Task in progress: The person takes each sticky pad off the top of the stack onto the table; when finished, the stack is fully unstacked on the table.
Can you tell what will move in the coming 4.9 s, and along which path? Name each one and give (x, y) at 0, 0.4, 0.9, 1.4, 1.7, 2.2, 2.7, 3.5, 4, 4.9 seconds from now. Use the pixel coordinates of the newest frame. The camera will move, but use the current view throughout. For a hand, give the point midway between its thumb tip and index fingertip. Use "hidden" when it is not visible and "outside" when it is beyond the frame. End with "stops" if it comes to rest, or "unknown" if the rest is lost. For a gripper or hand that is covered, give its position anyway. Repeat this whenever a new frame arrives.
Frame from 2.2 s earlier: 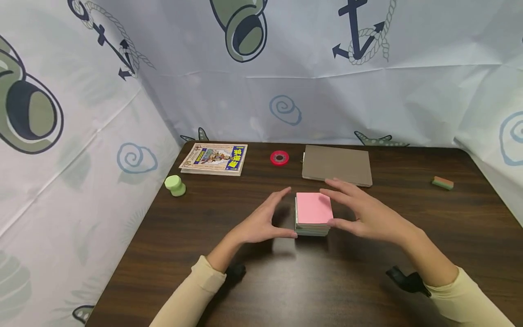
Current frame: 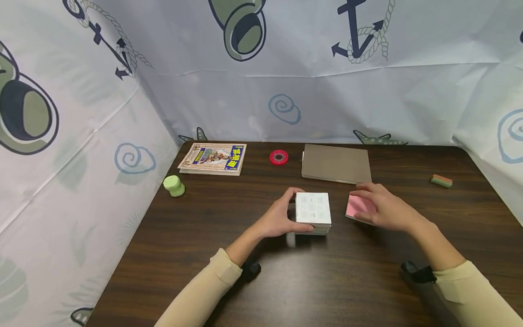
white pad with green print: (313, 208) (313, 208) (313, 208) (325, 203) (366, 187) (398, 199) stops
white pad with pink print: hidden hidden hidden (310, 209) (310, 209) (310, 209) (310, 209) (310, 209) (317, 208) (439, 213)
right hand: (345, 205) (311, 202) (297, 215) (312, 211) (351, 194) (383, 200) (380, 198) (300, 218) (306, 214) (424, 215)

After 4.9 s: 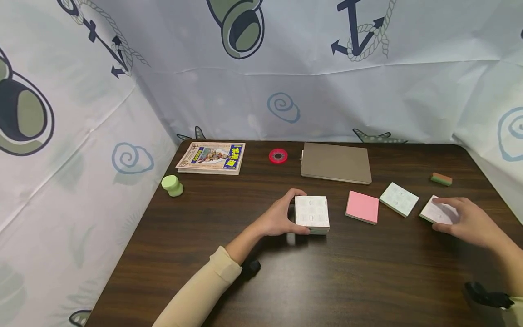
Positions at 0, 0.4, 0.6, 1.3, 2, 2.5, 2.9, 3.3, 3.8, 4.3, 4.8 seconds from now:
white pad with yellowish print: (311, 212) (311, 212) (311, 212) (311, 212) (311, 212) (335, 213) (393, 230) (399, 237) stops
right hand: (424, 214) (422, 216) (421, 213) (323, 214) (297, 216) (324, 219) (377, 232) (384, 241) (380, 230) (322, 218) (298, 219)

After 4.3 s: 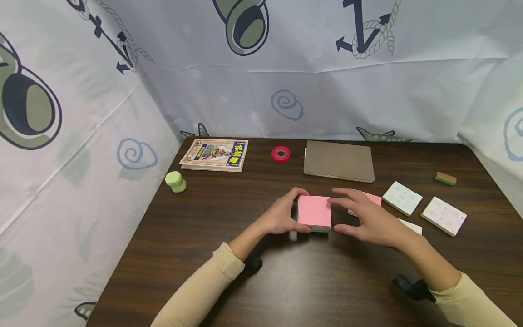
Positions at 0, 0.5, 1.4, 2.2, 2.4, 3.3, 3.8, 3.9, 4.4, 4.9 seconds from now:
pink sticky pad: (314, 211) (314, 211) (356, 229) (357, 236) (356, 241) stops
white pad with blue print: hidden hidden (313, 213) (313, 213) (313, 213) (313, 213) (315, 212) (320, 212) (399, 219) (447, 248)
right hand: (325, 215) (300, 216) (341, 232) (342, 240) (340, 232) (302, 218) (303, 218) (308, 218) (383, 224) (430, 251)

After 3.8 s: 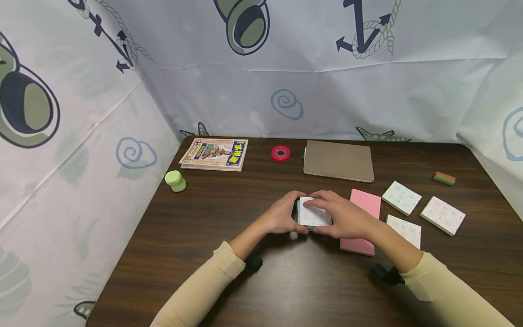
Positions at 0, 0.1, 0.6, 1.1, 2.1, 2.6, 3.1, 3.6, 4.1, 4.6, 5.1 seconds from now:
white pad with blue print: (315, 212) (320, 212) (399, 218) (446, 246) (440, 252) stops
blue sticky pad: hidden (311, 214) (311, 214) (311, 214) (311, 214) (311, 214) (311, 214) (316, 215) (358, 190) (401, 167) (400, 168)
right hand: (303, 217) (308, 218) (383, 223) (429, 251) (402, 238) (324, 226) (304, 222) (306, 221) (346, 195) (390, 168) (391, 170)

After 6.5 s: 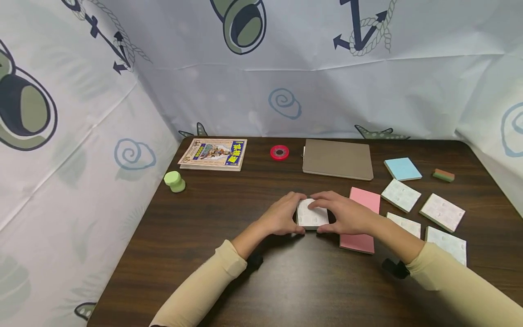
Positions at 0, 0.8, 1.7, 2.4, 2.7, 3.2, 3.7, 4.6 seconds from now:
white printed sticky pad: (312, 213) (323, 216) (306, 264) stops
yellow sticky pad: hidden (308, 214) (308, 214) (308, 214) (308, 214) (311, 215) (324, 214) (353, 283)
right hand: (307, 220) (313, 224) (299, 270) (306, 221) (304, 222) (301, 221) (316, 221) (345, 292)

